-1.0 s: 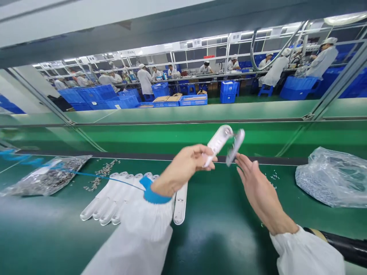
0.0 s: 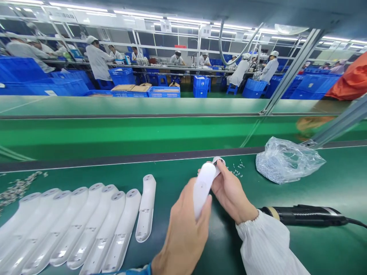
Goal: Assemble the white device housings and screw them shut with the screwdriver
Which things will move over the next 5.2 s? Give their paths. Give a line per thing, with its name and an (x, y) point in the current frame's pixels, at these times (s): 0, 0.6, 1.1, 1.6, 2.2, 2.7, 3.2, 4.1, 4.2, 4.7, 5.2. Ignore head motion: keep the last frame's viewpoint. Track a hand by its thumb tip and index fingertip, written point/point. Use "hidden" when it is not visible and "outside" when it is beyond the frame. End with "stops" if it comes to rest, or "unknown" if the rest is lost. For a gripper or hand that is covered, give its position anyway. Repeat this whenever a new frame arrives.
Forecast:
white device housing: (205, 186) (199, 177) (202, 176) (204, 185) (204, 186) (203, 181) (199, 191) (213, 238) stops
black electric screwdriver: (301, 215) (301, 215) (301, 215) (301, 215) (301, 215) (301, 215) (301, 215) (304, 216) (305, 212) outside (312, 191)
left hand: (209, 199)/(205, 176) (197, 188)/(200, 174) (203, 190)/(201, 170) (212, 191)/(213, 182) (199, 181)/(214, 194) (202, 191)/(201, 183) (202, 181)/(203, 198) (287, 226)/(279, 207) (294, 223)/(286, 208) (206, 182)/(202, 171) (212, 197)/(216, 191)
right hand: (218, 158)/(207, 164) (209, 167)/(198, 166) (209, 167)/(199, 162) (201, 171)/(204, 166) (206, 170)/(204, 172) (218, 163)/(201, 166) (209, 167)/(199, 170) (317, 222)/(321, 220) (321, 223)/(317, 219) outside (292, 177)/(307, 179)

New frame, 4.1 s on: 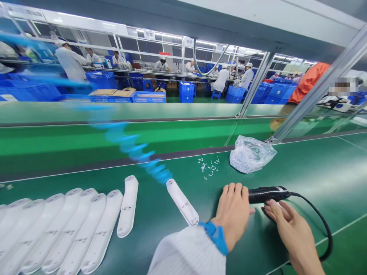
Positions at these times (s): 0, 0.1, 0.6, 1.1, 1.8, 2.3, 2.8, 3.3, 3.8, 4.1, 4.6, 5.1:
black electric screwdriver: (258, 195) (261, 193) (295, 190) (247, 172) (253, 179) (248, 184) (249, 185) (249, 185) (244, 186) (245, 186) (241, 188) (240, 188)
left hand: (249, 206)/(245, 193) (255, 203)/(250, 193) (184, 178)/(181, 169) (189, 191)/(194, 185) (191, 192)/(195, 185) (203, 188)/(203, 193) (202, 188)/(202, 193) (201, 189)/(202, 194) (202, 190)/(200, 196) (202, 191)/(199, 197) stops
right hand: (270, 200)/(276, 199) (272, 199)/(273, 199) (292, 180)/(297, 180) (244, 164)/(254, 165) (253, 169)/(263, 169) (255, 180)/(263, 176) (255, 179)/(264, 175) (257, 179)/(266, 176) (253, 178)/(262, 175) (255, 179)/(264, 175) (251, 182)/(259, 177) (250, 181)/(260, 176)

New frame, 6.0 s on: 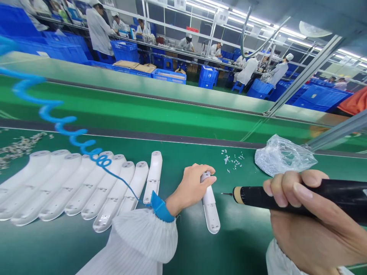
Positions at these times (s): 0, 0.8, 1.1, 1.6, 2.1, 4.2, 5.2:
white device housing: (210, 202) (210, 203) (210, 203) (210, 202) (209, 194) (208, 198) (215, 193)
black electric screwdriver: (313, 200) (286, 212) (275, 213) (305, 208) (303, 176) (304, 260) (338, 228)
left hand: (213, 177)/(216, 174) (214, 178)/(216, 176) (214, 177)/(216, 175) (214, 179)/(214, 172) (209, 175)/(212, 165) (211, 180)/(215, 168) (218, 192)/(204, 167)
right hand: (297, 186)/(309, 188) (261, 199)/(272, 198) (243, 199)/(255, 204) (286, 193)/(300, 195) (290, 165)/(299, 168) (295, 250)/(307, 262) (346, 220)/outside

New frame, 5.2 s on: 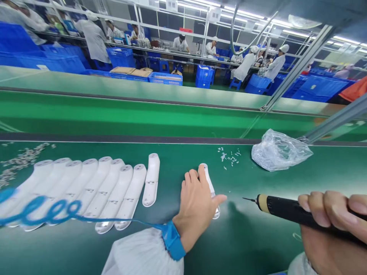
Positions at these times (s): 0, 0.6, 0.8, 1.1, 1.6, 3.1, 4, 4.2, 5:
white device housing: (151, 180) (151, 180) (151, 180) (151, 180) (151, 180) (206, 188) (206, 189) (206, 188) (208, 196)
white device housing: (209, 190) (178, 111) (177, 114) (233, 116) stops
black electric screwdriver: (327, 218) (317, 203) (314, 200) (316, 199) (308, 200) (287, 201) (258, 181) (258, 179) (295, 161)
left hand: (215, 190)/(201, 166) (176, 118)/(173, 113) (183, 120)/(179, 115) (208, 151)/(211, 151) (226, 190)/(225, 195) (203, 169)/(203, 164) (204, 170)/(203, 166) (204, 170)/(203, 166) (209, 175)/(211, 169)
right hand: (334, 210)/(358, 214) (299, 192)/(310, 193) (296, 190)/(309, 191) (305, 187)/(319, 190) (303, 190)/(313, 191) (266, 188)/(279, 187) (226, 175)/(239, 176) (223, 175)/(234, 175) (280, 151)/(292, 154)

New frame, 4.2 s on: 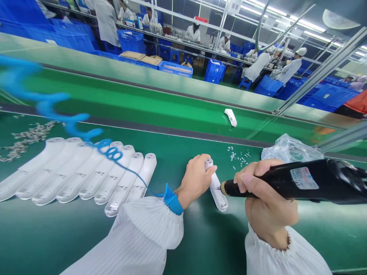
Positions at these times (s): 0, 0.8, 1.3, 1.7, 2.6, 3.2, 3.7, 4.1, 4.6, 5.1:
white device housing: (216, 185) (223, 192) (221, 193) (220, 194) (219, 195) stops
black electric screwdriver: (288, 183) (315, 169) (311, 163) (315, 166) (318, 169) (324, 189) (328, 189) (330, 189) (325, 190) (324, 192)
left hand: (213, 167)/(213, 162) (220, 172)/(221, 167) (218, 173)/(220, 166) (219, 173)/(221, 167) (219, 174)/(221, 168) (228, 178)/(231, 177) (224, 166)/(228, 179) (226, 158)/(223, 179) (228, 157)/(225, 182) (226, 156)/(220, 182)
right hand: (245, 174)/(258, 175) (301, 156)/(312, 161) (296, 150)/(306, 154) (298, 154)/(309, 157) (298, 156)/(312, 160) (324, 178)/(333, 182) (337, 182)/(342, 186) (338, 183)/(342, 186) (332, 185)/(336, 187) (331, 187)/(337, 188)

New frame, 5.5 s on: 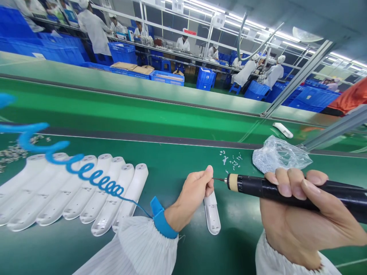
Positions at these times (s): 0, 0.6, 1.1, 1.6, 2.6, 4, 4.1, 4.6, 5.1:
white device housing: (210, 205) (210, 205) (210, 205) (211, 197) (211, 197) (212, 198) (214, 197) (188, 146) hidden
black electric screwdriver: (304, 194) (323, 203) (319, 205) (314, 242) (310, 248) (309, 236) (318, 228) (311, 234) (328, 239)
left hand: (215, 163)/(211, 190) (222, 187)/(223, 179) (223, 184)/(223, 188) (213, 180)/(217, 169) (213, 180)/(216, 168) (214, 181)/(212, 167) (219, 184)/(208, 167) (188, 147)/(182, 150) unknown
right hand: (308, 187)/(315, 187) (335, 200)/(349, 201) (325, 198)/(336, 200) (320, 246)/(349, 248) (321, 244)/(345, 255) (294, 227)/(309, 221) (321, 215)/(329, 207) (324, 212)/(313, 209) (344, 223)/(339, 227)

